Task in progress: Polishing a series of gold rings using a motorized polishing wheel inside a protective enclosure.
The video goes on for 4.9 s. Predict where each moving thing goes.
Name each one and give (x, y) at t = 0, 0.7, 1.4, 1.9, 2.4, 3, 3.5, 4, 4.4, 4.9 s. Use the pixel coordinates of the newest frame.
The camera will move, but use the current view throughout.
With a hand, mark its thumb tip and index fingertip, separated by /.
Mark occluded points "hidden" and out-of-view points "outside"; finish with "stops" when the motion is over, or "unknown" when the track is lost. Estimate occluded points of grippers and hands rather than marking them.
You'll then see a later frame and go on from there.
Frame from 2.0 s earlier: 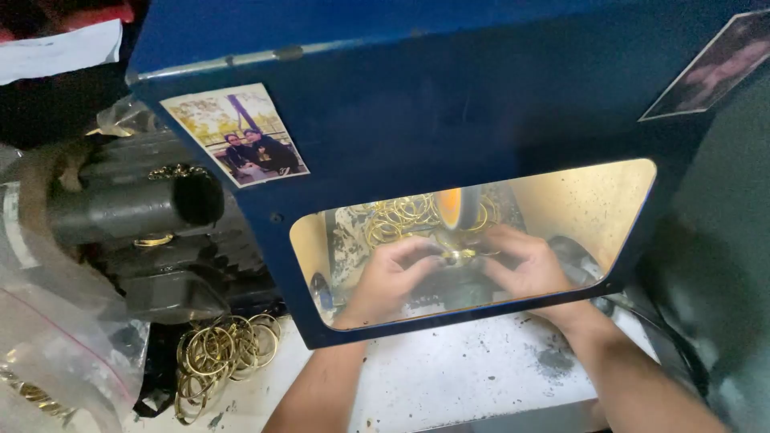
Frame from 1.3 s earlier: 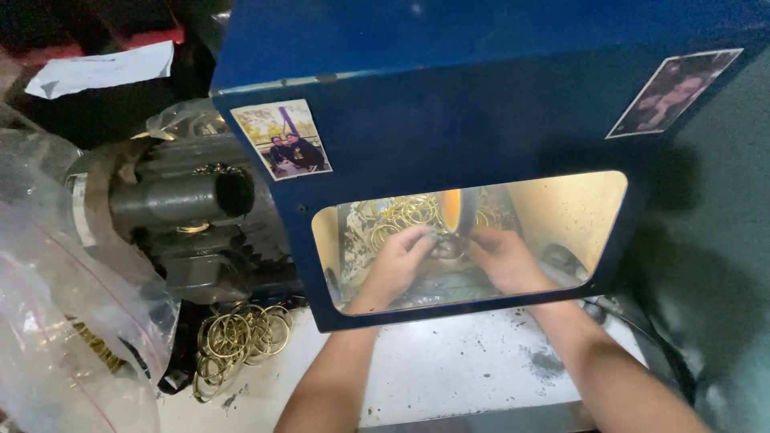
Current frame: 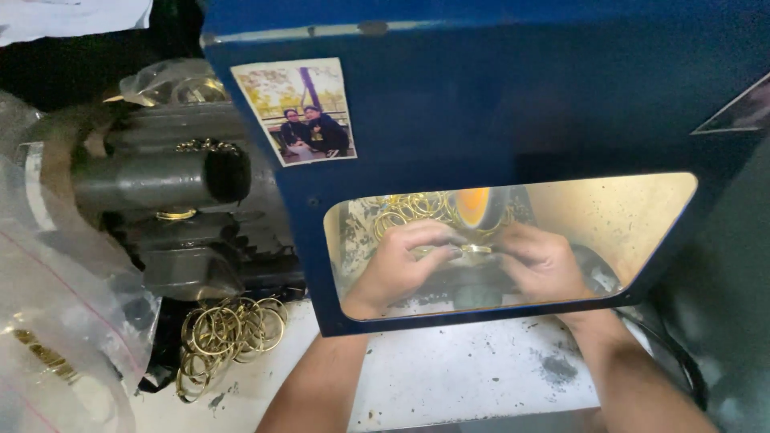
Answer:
left hand: (458, 245)/(465, 240) (450, 229)/(463, 231) (459, 250)/(468, 242) (459, 235)/(464, 229) (450, 227)/(455, 224) (460, 253)/(464, 244) (466, 238)/(464, 239) (467, 237)/(468, 236) (471, 236)/(470, 238) (472, 242)/(466, 241)
right hand: (488, 252)/(481, 246) (488, 236)/(475, 231) (490, 253)/(482, 247) (497, 244)/(483, 230) (483, 237)/(472, 234) (494, 250)/(483, 250) (475, 278)/(464, 257) (472, 256)/(467, 251) (472, 268)/(466, 259) (478, 256)/(471, 253)

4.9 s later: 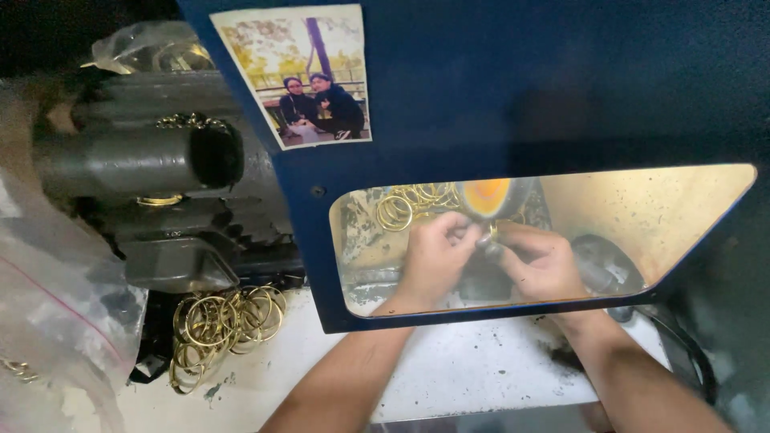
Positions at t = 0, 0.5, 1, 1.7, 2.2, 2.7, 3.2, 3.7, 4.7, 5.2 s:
gold bangle ring: (490, 235) (492, 233) (485, 235) (476, 301) (472, 304) (465, 309) (459, 286) stops
green polishing compound bar: (485, 285) (485, 285) (485, 285) (485, 285) (485, 285) (485, 285) (495, 236) (483, 237) (511, 247) (477, 240)
left hand: (480, 229)/(474, 228) (485, 234)/(478, 233) (482, 240)/(475, 237) (467, 312)/(471, 301) (465, 316)/(474, 306) (468, 319)/(482, 300) (472, 307)/(476, 292) (469, 309)/(478, 288) (458, 307)/(471, 284) (461, 309)/(475, 285)
right hand: (487, 245)/(480, 242) (481, 238)/(481, 235) (479, 236)/(476, 244) (501, 327)/(492, 339) (500, 327)/(488, 335) (491, 307)/(468, 259) (494, 253)/(487, 207) (472, 242)/(474, 217) (490, 265)/(480, 225) (470, 261)/(471, 234)

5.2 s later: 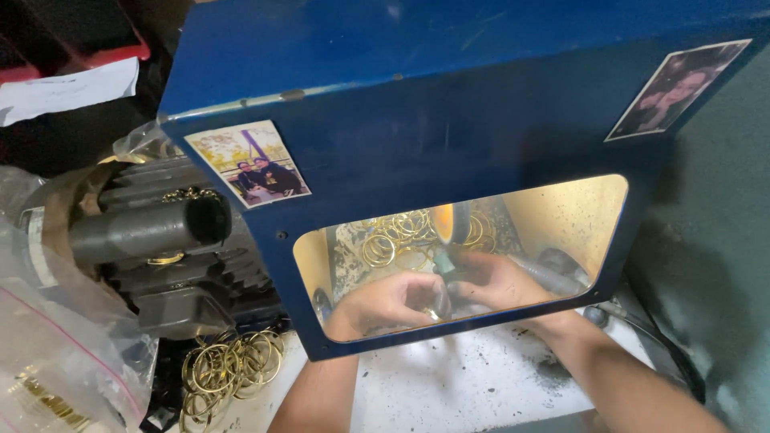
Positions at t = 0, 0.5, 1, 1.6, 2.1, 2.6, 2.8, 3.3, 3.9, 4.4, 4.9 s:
gold bangle ring: (438, 308) (439, 305) (431, 288) (442, 272) (451, 264) (452, 253) (455, 253) (450, 255) (457, 254) (454, 252) (451, 253)
green polishing compound bar: (446, 265) (451, 260) (468, 307) stops
left hand: (441, 330)/(452, 306) (446, 330)/(456, 305) (441, 309)/(438, 285) (436, 284)/(425, 269) (439, 275)/(440, 266) (432, 249)/(438, 243) (436, 249)/(441, 243) (429, 251)/(435, 240) (432, 249)/(436, 238) (433, 246)/(435, 232) (438, 259)/(440, 237)
right hand: (444, 285)/(446, 261) (440, 269)/(446, 244) (447, 318)/(432, 277) (455, 287)/(448, 272) (462, 274)/(454, 255) (461, 257)/(452, 242) (473, 255)/(463, 243) (462, 258)/(454, 246) (467, 256)/(460, 240) (462, 248)/(453, 241) (456, 256)/(451, 248)

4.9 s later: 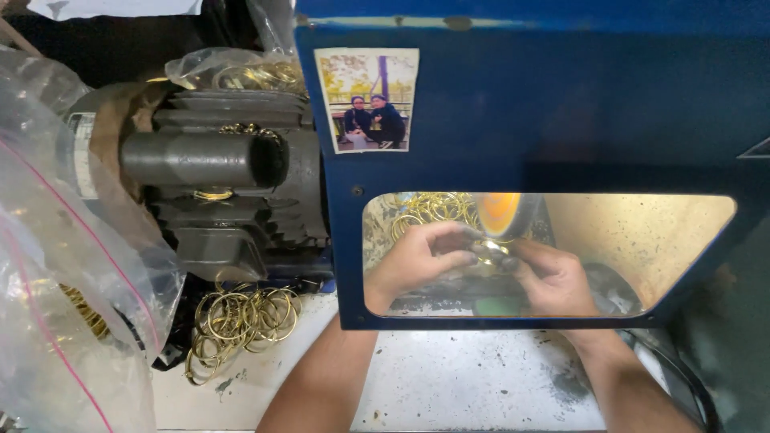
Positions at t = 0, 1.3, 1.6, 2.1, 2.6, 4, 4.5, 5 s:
gold bangle ring: (492, 250) (490, 249) (492, 252) (475, 309) (478, 296) (486, 248) (502, 252) (498, 251)
left hand: (480, 253)/(484, 231) (469, 237)/(470, 222) (472, 241)/(475, 227) (472, 316)/(486, 297) (476, 298)/(485, 282) (471, 233)/(472, 226) (486, 255)/(493, 248) (478, 242)/(483, 231)
right hand: (497, 253)/(491, 245) (502, 259)/(493, 243) (504, 261)/(498, 248) (486, 337)/(491, 352) (489, 333)/(478, 333) (506, 254)/(498, 242) stops

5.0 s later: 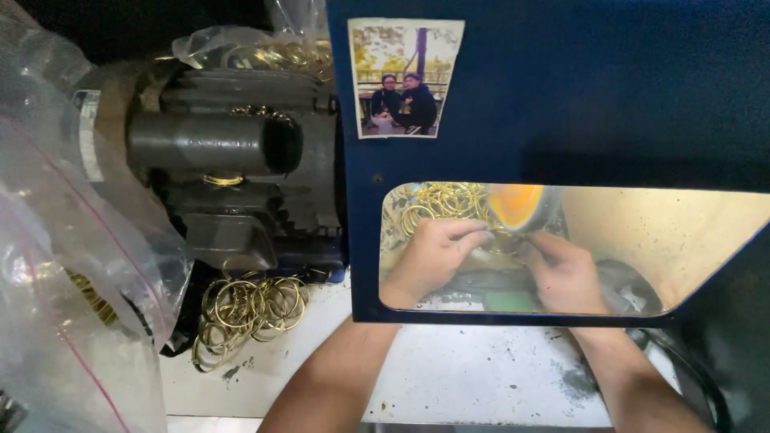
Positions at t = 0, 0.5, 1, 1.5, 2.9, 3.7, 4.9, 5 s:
gold bangle ring: (508, 243) (510, 243) (489, 303) (502, 276) (501, 240) (507, 245) (508, 257) (506, 261)
left hand: (489, 233)/(493, 222) (493, 234)/(497, 223) (482, 305)/(491, 300) (491, 278)/(498, 254) (482, 230)/(485, 223) (485, 236)/(490, 227) (488, 263)/(498, 236) (493, 272)/(498, 257)
right hand: (521, 247)/(512, 232) (523, 256)/(518, 230) (512, 341)/(502, 346) (524, 294)/(503, 290) (517, 251)/(510, 229) (533, 249)/(518, 231) (525, 265)/(515, 257) (524, 267)/(514, 261)

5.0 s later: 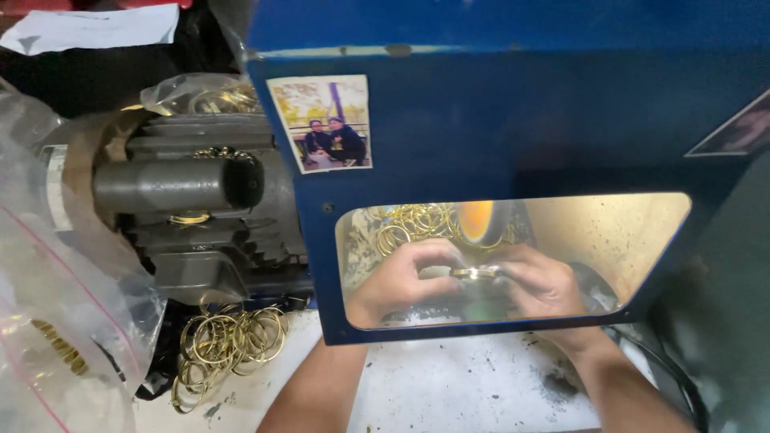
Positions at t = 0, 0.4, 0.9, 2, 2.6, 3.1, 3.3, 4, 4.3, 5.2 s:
gold bangle ring: (476, 273) (478, 255) (472, 253) (476, 253) (471, 255) (466, 323) (464, 321) (480, 271) (480, 268) (479, 261)
left hand: (464, 284)/(468, 270) (459, 261)/(467, 253) (449, 242)/(455, 235) (457, 248)/(463, 243) (449, 244)/(456, 239) (458, 330)/(478, 312) (459, 331)/(477, 311) (466, 286)/(477, 278) (468, 271)/(481, 267) (461, 264)/(466, 247)
right hand: (494, 277)/(485, 272) (494, 263)/(482, 248) (482, 258)/(473, 244) (488, 258)/(480, 245) (483, 259)/(474, 252) (477, 364)/(487, 366) (474, 364)/(501, 356) (491, 274)/(476, 263) (491, 265)/(487, 249) (488, 267)/(482, 249)

